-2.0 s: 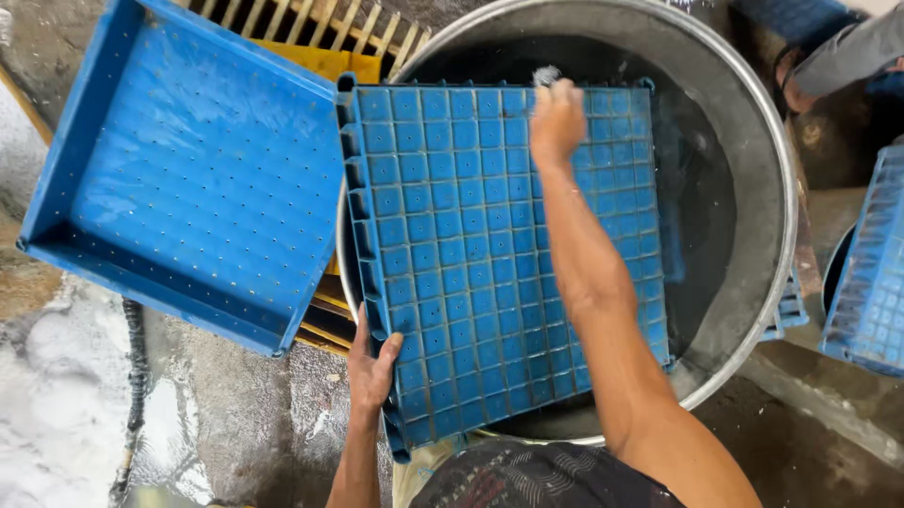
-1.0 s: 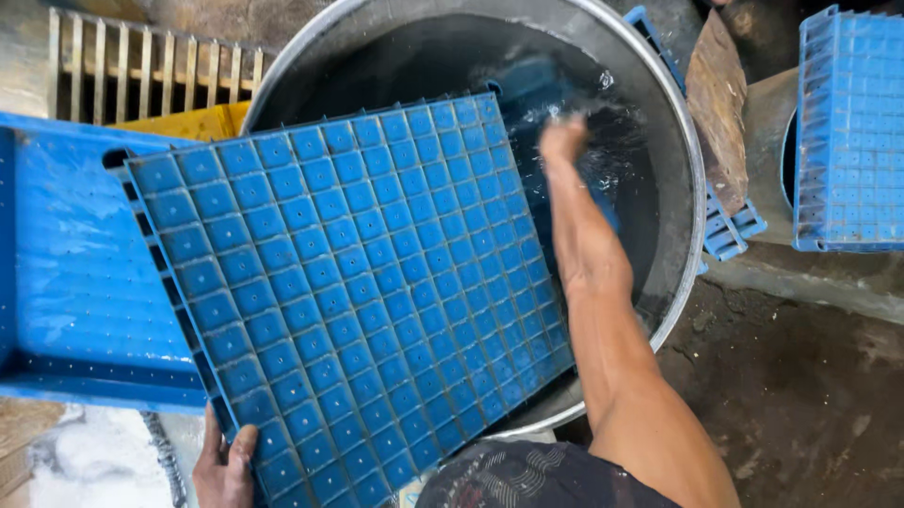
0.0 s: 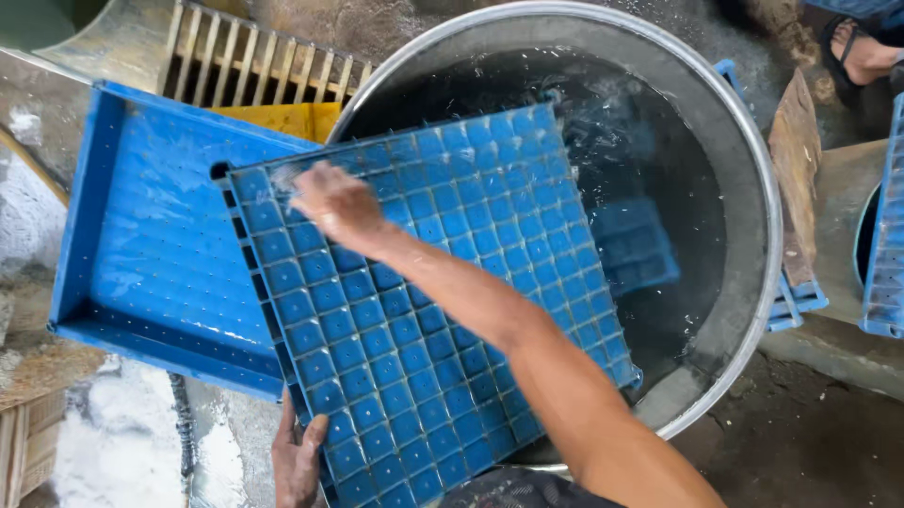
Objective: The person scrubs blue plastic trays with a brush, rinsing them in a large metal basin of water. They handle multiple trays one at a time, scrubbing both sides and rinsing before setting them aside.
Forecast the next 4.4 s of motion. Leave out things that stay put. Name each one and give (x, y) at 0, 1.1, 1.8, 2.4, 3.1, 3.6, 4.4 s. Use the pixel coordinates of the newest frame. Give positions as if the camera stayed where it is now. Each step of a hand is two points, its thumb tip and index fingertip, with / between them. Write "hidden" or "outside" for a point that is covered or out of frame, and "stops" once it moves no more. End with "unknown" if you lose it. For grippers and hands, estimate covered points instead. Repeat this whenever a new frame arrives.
blue perforated plastic tray: (431, 308) (386, 305) (421, 282) (444, 274) (464, 261) (467, 258) (417, 268)
steel wool scrubber: (290, 181) (578, 266) (514, 363) (439, 357) (401, 405) (358, 338) (606, 277)
left hand: (323, 417)/(293, 387) (295, 433)/(270, 398) (293, 381)/(265, 350) (318, 362)/(290, 333) (352, 339)/(320, 307) (335, 340)/(334, 319) (304, 341)/(274, 311)
right hand: (303, 187)/(314, 181) (562, 283)/(561, 275) (494, 372)/(496, 350) (423, 381)/(444, 372) (401, 420)/(416, 405) (351, 367)/(361, 355) (585, 280)/(590, 259)

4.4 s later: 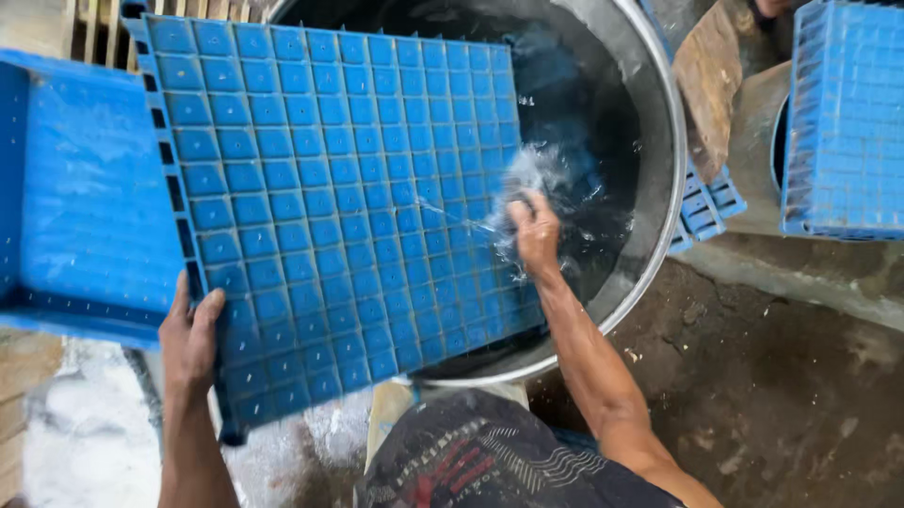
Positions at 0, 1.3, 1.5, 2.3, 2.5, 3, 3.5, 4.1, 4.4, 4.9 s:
blue perforated plastic tray: (339, 212) (379, 216) (391, 208) (319, 208) (329, 202) (358, 185) (371, 168) (375, 174) (381, 163) (393, 168)
steel wool scrubber: (523, 198) (504, 319) (501, 335) (515, 217) (601, 209) (616, 236) (535, 136) (560, 88) (516, 169) outside
left hand: (220, 289)/(189, 266) (169, 307)/(228, 270) (339, 309)/(348, 288) (174, 305)/(170, 280) (186, 299)/(158, 287) (336, 237)/(324, 187) (391, 230)/(378, 191) (398, 239)/(390, 204) (408, 231)/(386, 191) (410, 234)/(404, 202)
right hand: (503, 202)/(506, 182) (556, 325)/(539, 317) (488, 339)/(489, 326) (499, 208)/(513, 175) (574, 207)/(585, 190) (601, 221)/(628, 206) (531, 119)/(548, 106) (552, 78)/(559, 78) (505, 162)/(514, 156) outside

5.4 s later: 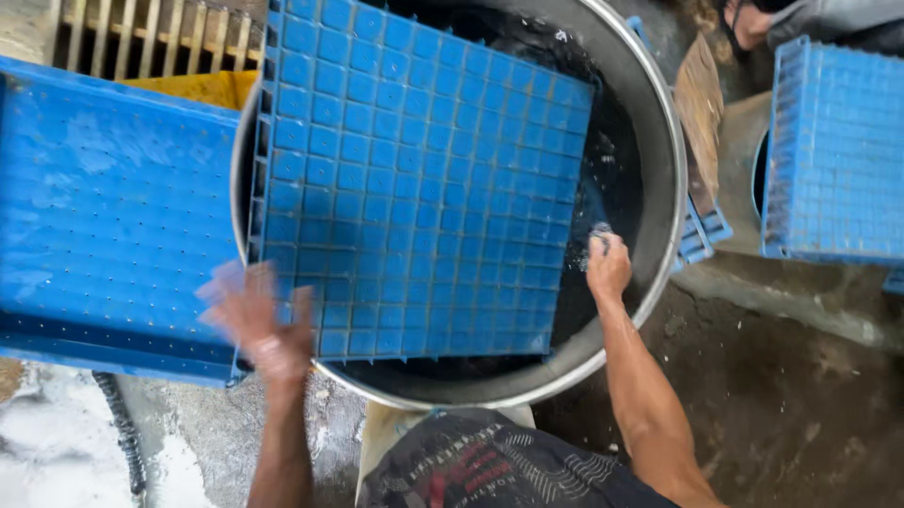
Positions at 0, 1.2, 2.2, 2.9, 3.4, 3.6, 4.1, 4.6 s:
blue perforated plastic tray: (417, 190) (239, 263) (274, 265) (315, 313) (329, 307) (325, 307) (347, 300) (388, 262)
steel wool scrubber: (600, 236) (558, 329) (483, 246) (295, 225) (292, 128) (359, 88) (462, 101) (561, 221)
left hand: (311, 285)/(269, 264) (119, 380)/(164, 356) (114, 328)/(156, 325) (212, 412)/(188, 378) (256, 441)/(213, 410) (260, 443)/(217, 413) (262, 429)/(227, 405) (267, 378)/(275, 361)
right hand: (588, 225)/(596, 220) (548, 346)/(552, 313) (495, 253)/(495, 223) (284, 241)/(274, 210) (303, 128)/(310, 130) (345, 103)/(345, 102) (437, 99)/(443, 104) (552, 219)/(556, 211)

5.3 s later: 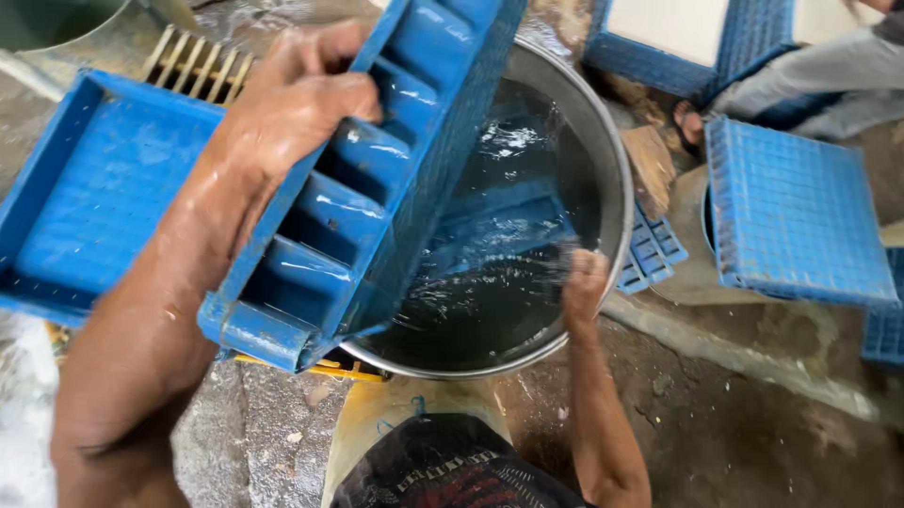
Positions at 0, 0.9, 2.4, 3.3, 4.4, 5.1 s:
blue perforated plastic tray: (388, 162) (403, 255) (169, 186) (115, 281) (180, 214) (131, 223)
steel wool scrubber: (568, 262) (571, 357) hidden hidden (286, 316) (457, 306)
left hand: (374, 112)/(418, 76) (263, 313)/(254, 280) outside outside (76, 323)/(34, 318) (386, 322)/(383, 293)
right hand: (581, 250)/(577, 254) (571, 345)/(579, 337) (328, 347)/(339, 337) (238, 343)/(255, 333) (269, 313)/(293, 310) (476, 281)/(466, 285)

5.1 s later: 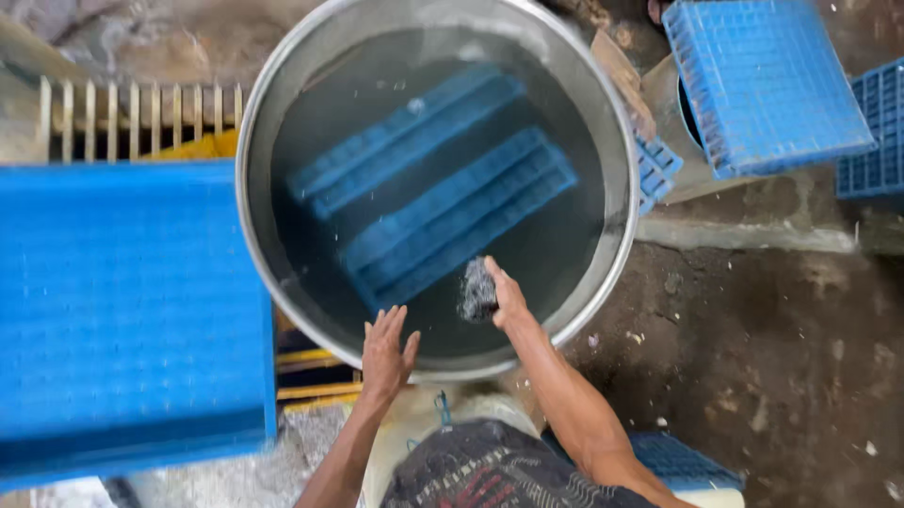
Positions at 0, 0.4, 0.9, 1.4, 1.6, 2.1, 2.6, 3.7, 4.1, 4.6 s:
steel wool scrubber: (477, 291) (485, 269) (485, 272) (485, 302) (488, 305) (535, 287) (526, 281) (411, 206) (351, 289) (377, 250)
blue perforated plastic tray: (473, 237) (473, 237) (473, 237) (486, 260) (486, 264) (516, 244) (517, 192) (355, 292) (363, 292) (388, 292)
blue perforated plastic tray: (445, 198) (445, 198) (445, 198) (445, 198) (442, 173) (446, 140) stops
left hand: (417, 335)/(402, 307) (438, 280)/(427, 257) (438, 284)/(417, 256) (431, 281)/(410, 246) (424, 263)/(408, 226) (433, 334)/(428, 259) (340, 414)/(325, 310) (310, 490)/(305, 467) (320, 472)/(324, 458) (318, 474)/(317, 457)
right hand: (489, 260)/(479, 265) (480, 230)/(486, 239) (479, 237)/(478, 240) (480, 263)/(474, 269) (484, 264)/(479, 266) (539, 237)/(531, 231) (528, 215)/(515, 169) (398, 237)/(389, 221) (370, 309)/(358, 308) (395, 262)/(382, 256)

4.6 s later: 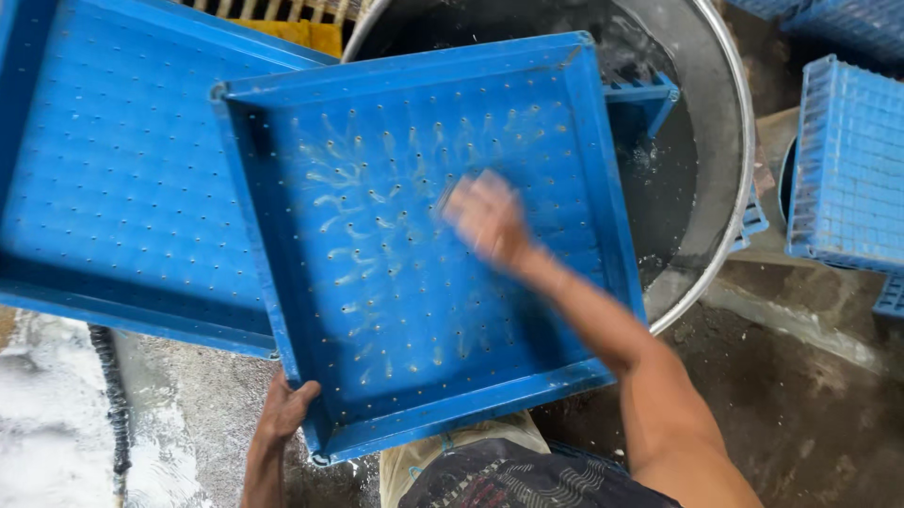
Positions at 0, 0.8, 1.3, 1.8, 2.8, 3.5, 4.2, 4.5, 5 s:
steel wool scrubber: (455, 200) (380, 325) (358, 254) (372, 111) (515, 147) (501, 228) (471, 262) (572, 229) (576, 190)
blue perforated plastic tray: (435, 243) (483, 220) (473, 225) (477, 223) (470, 237) (367, 204) (423, 217) (435, 222) (442, 202)
left hand: (315, 388)/(317, 371) (327, 356)/(327, 321) (336, 329)/(328, 308) (326, 326)/(334, 313) (340, 354)/(332, 338) (301, 346)/(257, 305) (355, 330)/(335, 306) (362, 317)/(329, 294) (373, 319)/(368, 310)
right hand: (467, 218)/(457, 208) (390, 299)/(371, 296) (367, 260)/(357, 256) (369, 154)/(362, 144) (502, 181)/(509, 164) (501, 249)/(496, 219) (486, 290)/(476, 261) (529, 253)/(520, 238) (548, 209)/(541, 197)

